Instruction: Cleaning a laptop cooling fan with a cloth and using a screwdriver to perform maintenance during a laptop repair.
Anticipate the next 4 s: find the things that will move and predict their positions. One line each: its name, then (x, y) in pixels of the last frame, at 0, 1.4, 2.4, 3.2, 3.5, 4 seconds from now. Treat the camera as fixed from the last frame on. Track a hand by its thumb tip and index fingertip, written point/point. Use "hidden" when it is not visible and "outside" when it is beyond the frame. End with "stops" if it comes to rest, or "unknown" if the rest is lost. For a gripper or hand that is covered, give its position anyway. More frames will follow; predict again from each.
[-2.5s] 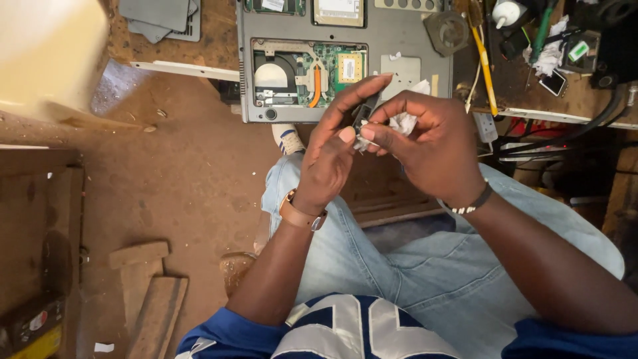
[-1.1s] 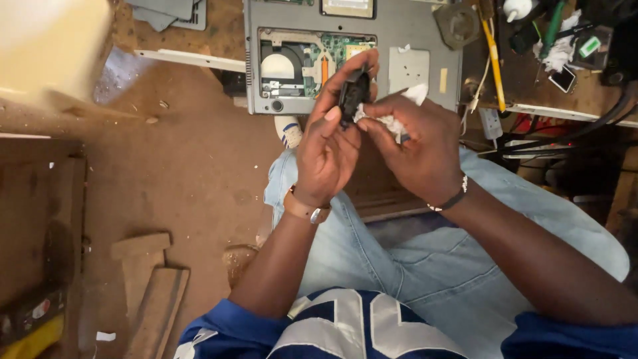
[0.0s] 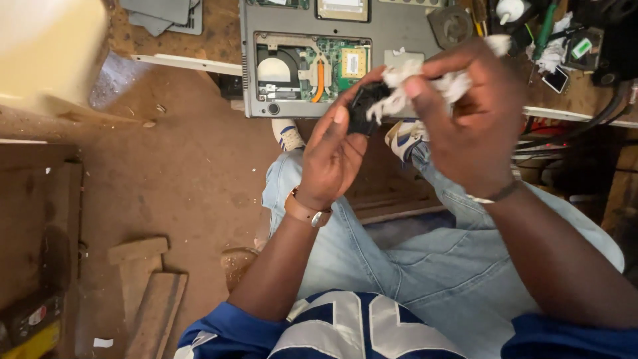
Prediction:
small black laptop cooling fan: (367, 106) (371, 111) (362, 102) (369, 108) (372, 108) (377, 119)
crumpled white cleaning cloth: (419, 85) (418, 111) (398, 119) (404, 124) (411, 123) (420, 124)
left hand: (344, 111)/(377, 78) (353, 122)/(385, 78) (365, 132)/(372, 67) (371, 126)/(363, 78) (375, 124)/(367, 73) (362, 132)/(381, 91)
right hand: (411, 75)/(426, 72) (384, 121)/(379, 122) (363, 119)/(367, 117) (368, 130)/(374, 117) (383, 114)/(383, 112) (386, 120)/(397, 117)

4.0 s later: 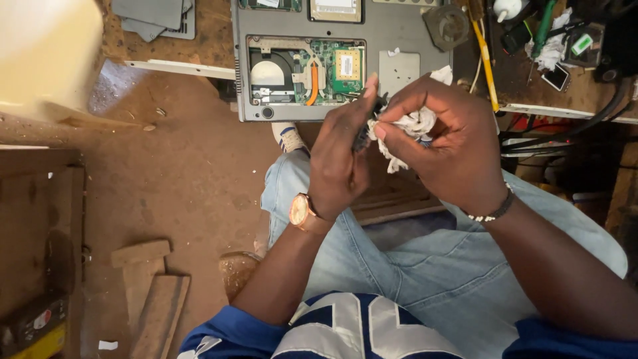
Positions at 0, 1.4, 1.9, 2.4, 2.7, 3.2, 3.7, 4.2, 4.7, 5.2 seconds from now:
small black laptop cooling fan: (368, 122) (352, 120) (354, 123) (351, 122) (358, 119) (360, 120) (360, 113) (358, 114) (352, 116) (358, 116)
crumpled white cleaning cloth: (410, 127) (388, 131) (390, 130) (405, 127) (402, 144) (399, 127) (401, 125) (393, 122) (389, 132) (386, 143)
left hand: (354, 135)/(371, 94) (344, 131)/(349, 91) (348, 138)/(356, 96) (347, 134)/(352, 94) (344, 133)/(357, 93) (338, 133)/(358, 91) (340, 130)/(357, 87) (335, 131)/(352, 88) (333, 147)/(347, 88) (340, 134)/(355, 92)
right hand: (375, 123)/(386, 120) (364, 127)/(371, 115) (372, 122)/(372, 120) (382, 123)/(381, 120) (373, 140)/(373, 130) (373, 125)/(379, 113) (371, 128)/(377, 113) (362, 122)/(374, 113) (370, 125)/(372, 117) (371, 139)/(369, 128)

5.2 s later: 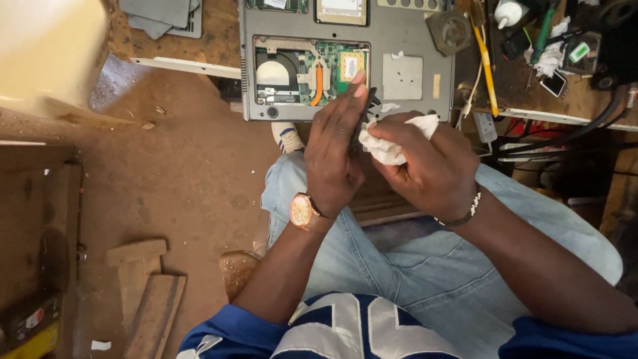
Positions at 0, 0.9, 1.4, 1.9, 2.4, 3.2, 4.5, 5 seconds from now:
small black laptop cooling fan: (364, 116) (363, 116) (361, 115) (355, 110) (348, 108) (342, 106) (361, 112) (365, 115)
crumpled white cleaning cloth: (391, 143) (393, 135) (383, 122) (405, 119) (411, 120) (417, 118) (394, 129) (389, 135)
left hand: (345, 133)/(362, 91) (337, 144)/(363, 89) (349, 120)/(366, 84) (353, 125)/(357, 85) (346, 121)/(349, 80) (336, 118)/(343, 78) (339, 145)/(358, 87) (343, 135)/(364, 92)
right hand: (376, 138)/(375, 127) (377, 132)/(377, 123) (374, 124)/(375, 122) (380, 120)/(384, 111) (385, 116)/(389, 107) (385, 112)/(381, 122) (382, 124)/(376, 110) (377, 127)/(379, 118)

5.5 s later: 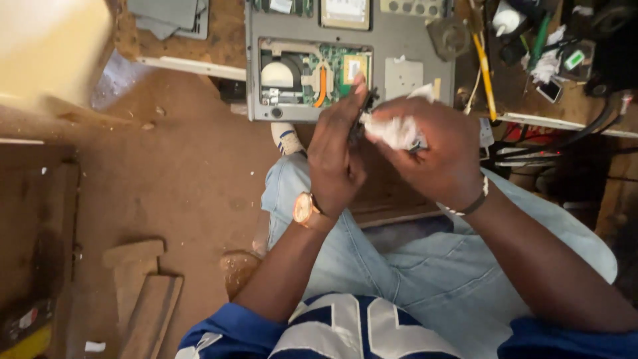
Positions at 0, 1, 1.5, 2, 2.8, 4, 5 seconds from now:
crumpled white cleaning cloth: (396, 131) (388, 133) (384, 135) (383, 132) (398, 131) stops
left hand: (340, 135)/(361, 92) (345, 133)/(363, 92) (344, 123)/(362, 85) (346, 121)/(361, 88) (349, 118)/(364, 85) (361, 123)/(366, 84) (349, 129)/(371, 93)
right hand: (370, 134)/(376, 116) (379, 124)/(382, 118) (377, 123)/(372, 117) (371, 124)/(378, 120) (385, 125)/(381, 107) (386, 119)/(383, 109) (378, 125)/(394, 129)

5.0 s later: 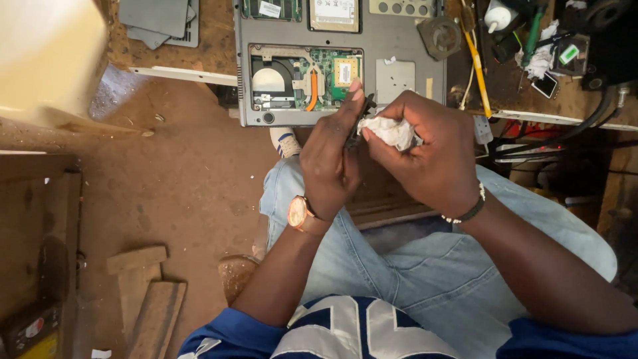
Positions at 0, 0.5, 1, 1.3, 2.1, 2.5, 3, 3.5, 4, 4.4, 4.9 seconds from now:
small black laptop cooling fan: (360, 119) (358, 119) (359, 120) (353, 120) (359, 114) (357, 119) (357, 119) (357, 118) (333, 112) (348, 120) (347, 118)
crumpled white cleaning cloth: (390, 131) (390, 123) (390, 131) (375, 134) (389, 128) (388, 127) (387, 126) (386, 131) (392, 122) (382, 134) (391, 131)
left hand: (339, 133)/(358, 97) (333, 136)/(357, 96) (340, 136)/(360, 98) (338, 123)/(354, 90) (339, 124)/(360, 90) (335, 125)/(362, 90) (335, 124)/(361, 94) (341, 119)/(359, 88) (336, 123)/(337, 84) (339, 127)/(351, 93) (329, 132)/(348, 93)
right hand: (367, 128)/(382, 131) (367, 135)/(380, 125) (374, 125)/(377, 128) (361, 132)/(361, 117) (365, 128)/(366, 126) (366, 127)/(365, 125) (362, 125)/(365, 123) (367, 128)/(365, 129) (367, 119)/(373, 118) (360, 125)/(368, 122) (364, 119)/(368, 118)

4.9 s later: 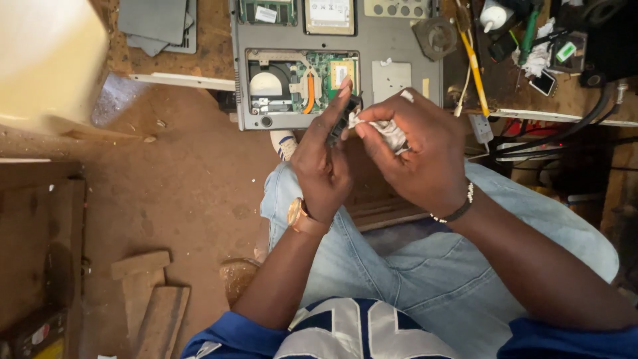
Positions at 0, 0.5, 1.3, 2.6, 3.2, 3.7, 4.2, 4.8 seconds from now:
small black laptop cooling fan: (344, 119) (349, 122) (347, 120) (353, 119) (345, 114) (349, 128) (353, 130) (360, 125)
crumpled white cleaning cloth: (388, 131) (391, 131) (383, 135) (382, 127) (374, 110) (386, 113) (390, 112) (445, 80)
left hand: (327, 133)/(345, 95) (336, 132)/(350, 95) (332, 133)/(346, 97) (329, 144)/(354, 99) (346, 127)/(347, 97) (356, 129)/(360, 123) (362, 133)/(366, 135) (360, 133)/(376, 117)
right hand: (361, 120)/(364, 119) (361, 124)/(365, 121) (358, 125)/(361, 126) (371, 127)/(359, 114) (377, 114)/(357, 104) (364, 112)/(366, 108) (369, 116)/(375, 110) (418, 76)/(428, 72)

